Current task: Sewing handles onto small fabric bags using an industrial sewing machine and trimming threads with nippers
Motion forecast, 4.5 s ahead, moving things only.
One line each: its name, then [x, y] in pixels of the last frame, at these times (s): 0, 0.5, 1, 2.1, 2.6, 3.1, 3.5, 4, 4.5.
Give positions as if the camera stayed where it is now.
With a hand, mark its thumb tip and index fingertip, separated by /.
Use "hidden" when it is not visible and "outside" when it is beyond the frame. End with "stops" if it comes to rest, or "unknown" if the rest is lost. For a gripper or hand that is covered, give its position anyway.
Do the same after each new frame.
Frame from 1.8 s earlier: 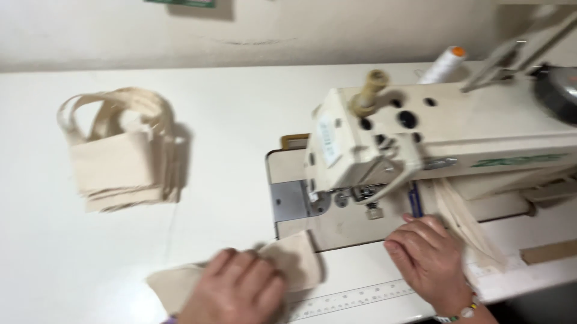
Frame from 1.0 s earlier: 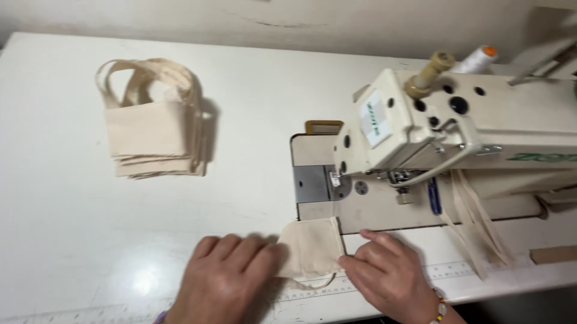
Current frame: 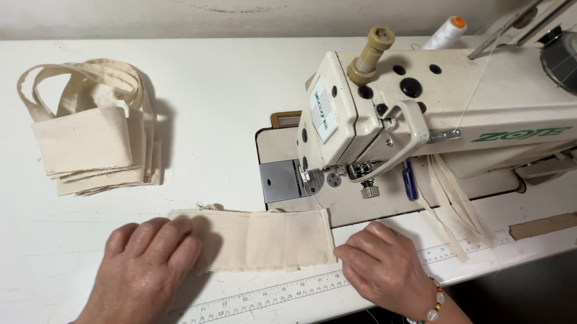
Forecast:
cream fabric bag panel: [250, 240] [248, 241] [257, 257] [282, 257] [275, 238] [275, 238] [280, 265] [276, 273] [279, 268]
blue thread nippers: [408, 180] [408, 180] [408, 180] [466, 189] [419, 217] [507, 240] [396, 239] [318, 232] [331, 217]
narrow cream fabric strap: [433, 216] [433, 216] [433, 216] [434, 229] [395, 258] [413, 182] [400, 204] stops
left hand: [190, 251]/[199, 232] [233, 292]/[245, 263] [283, 288]/[318, 265] [319, 269]/[318, 207] [390, 251]/[394, 215] [405, 254]/[412, 212] [302, 305]/[321, 266] [302, 304]/[322, 289] [302, 300]/[320, 270]
right hand: [344, 250]/[340, 253] [351, 258]/[345, 259] [339, 262]/[337, 254] [471, 200]/[474, 191] [430, 226]/[431, 215] [505, 244]/[499, 234] [395, 259]/[388, 232] [312, 239]/[336, 240] [326, 221]/[344, 222]

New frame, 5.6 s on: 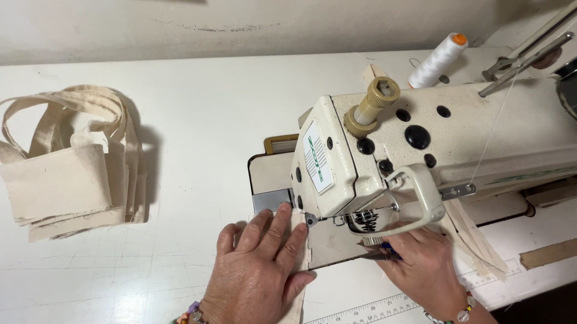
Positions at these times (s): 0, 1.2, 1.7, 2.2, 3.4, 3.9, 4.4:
cream fabric bag panel: [284, 279] [286, 293] [294, 280] [289, 286] [289, 287] [274, 286] outside
blue thread nippers: [382, 247] [394, 254] [451, 230] [501, 208] [501, 202] [524, 206] [415, 273]
left hand: [314, 274]/[301, 225] [316, 274]/[303, 221] [311, 267]/[298, 219] [314, 273]/[300, 221] [311, 295]/[305, 234] [290, 270]/[305, 245] outside
right hand: [369, 245]/[381, 235] [384, 241]/[390, 239] [511, 208]/[508, 207] [498, 199]/[493, 207] [498, 196]/[491, 212] [517, 200]/[508, 205] [418, 273]/[414, 254]

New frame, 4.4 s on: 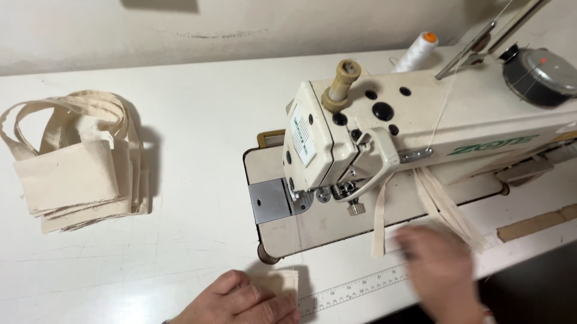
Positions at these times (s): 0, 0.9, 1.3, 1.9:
cream fabric bag panel: [275, 297] [273, 297] [276, 295] [292, 302]
blue thread nippers: [403, 252] [334, 267] [344, 244] [371, 248]
left hand: [291, 312]/[296, 308] [278, 316]/[300, 311] [287, 317]/[302, 313] [311, 312]/[321, 253]
right hand: [405, 252]/[401, 235] [306, 288]/[317, 261] [314, 259]/[323, 243] [346, 251]/[345, 244]

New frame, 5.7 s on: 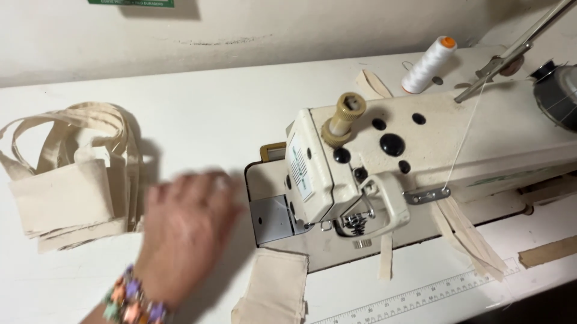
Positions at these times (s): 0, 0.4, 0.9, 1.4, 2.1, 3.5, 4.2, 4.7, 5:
cream fabric bag panel: [272, 297] outside outside outside stops
blue thread nippers: hidden [358, 293] [327, 275] [303, 284] [304, 286] [305, 286] [305, 285] stops
left hand: [239, 201]/[232, 182] [291, 280]/[277, 276] [280, 275]/[281, 273] [278, 271]/[284, 269] [279, 272]/[282, 273] [279, 272]/[282, 273] [278, 271]/[282, 274] stops
right hand: [552, 232]/[552, 219] [323, 300]/[329, 265] [313, 277]/[314, 259] [291, 286]/[297, 286] [292, 283]/[297, 288] [292, 283]/[302, 299] [291, 282]/[301, 303] [289, 285]/[300, 302] [292, 284]/[292, 276]

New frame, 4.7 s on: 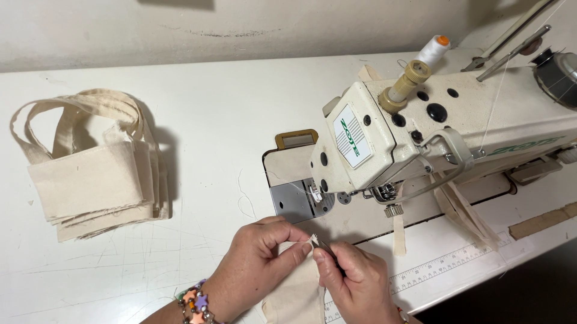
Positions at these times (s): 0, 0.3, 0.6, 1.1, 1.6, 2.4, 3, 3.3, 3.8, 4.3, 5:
cream fabric bag panel: [297, 293] [298, 293] [298, 294] [304, 293] [306, 290] [303, 291] [304, 294] [304, 290] [305, 293] [305, 292] [309, 300]
blue thread nippers: [330, 255] [330, 253] [326, 251] [343, 253] [338, 252] [337, 256] [343, 263] [340, 286] [332, 256] [330, 255] [339, 271]
left hand: [308, 245]/[310, 249] [309, 244]/[311, 250] [308, 244]/[310, 252] [314, 251]/[315, 248] [313, 249]/[312, 243] [310, 246]/[311, 243] [317, 253]/[312, 253] [312, 241]/[308, 243] [305, 248]/[309, 216] [305, 248]/[307, 206] [313, 261]/[314, 225]
right hand: [319, 256]/[329, 273] [321, 256]/[319, 250] [325, 253]/[317, 254] [329, 261]/[323, 237] [333, 256]/[329, 246] [325, 251]/[326, 247] [317, 252]/[348, 272] [309, 286]/[334, 286] [319, 252]/[327, 250] [318, 251]/[326, 249] [311, 265]/[347, 278]

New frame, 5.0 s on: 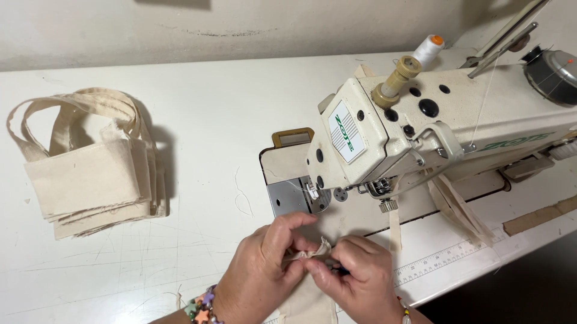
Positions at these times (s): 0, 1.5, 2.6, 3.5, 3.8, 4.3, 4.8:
cream fabric bag panel: [307, 295] [308, 286] [308, 276] [307, 273] [316, 279] [322, 276] [318, 280]
blue thread nippers: [335, 265] [328, 244] [356, 281] [423, 183] stops
left hand: [311, 257]/[312, 222] [304, 243]/[297, 205] [301, 233]/[284, 193] [302, 234]/[293, 199] [311, 253]/[305, 213] [287, 240]/[287, 197] [305, 259]/[330, 252]
right hand: [308, 261]/[344, 273] [315, 244]/[323, 233] [311, 290]/[344, 276] [284, 291]/[325, 266] [320, 260]/[329, 265] [347, 245]/[358, 245] [359, 300]/[349, 284]

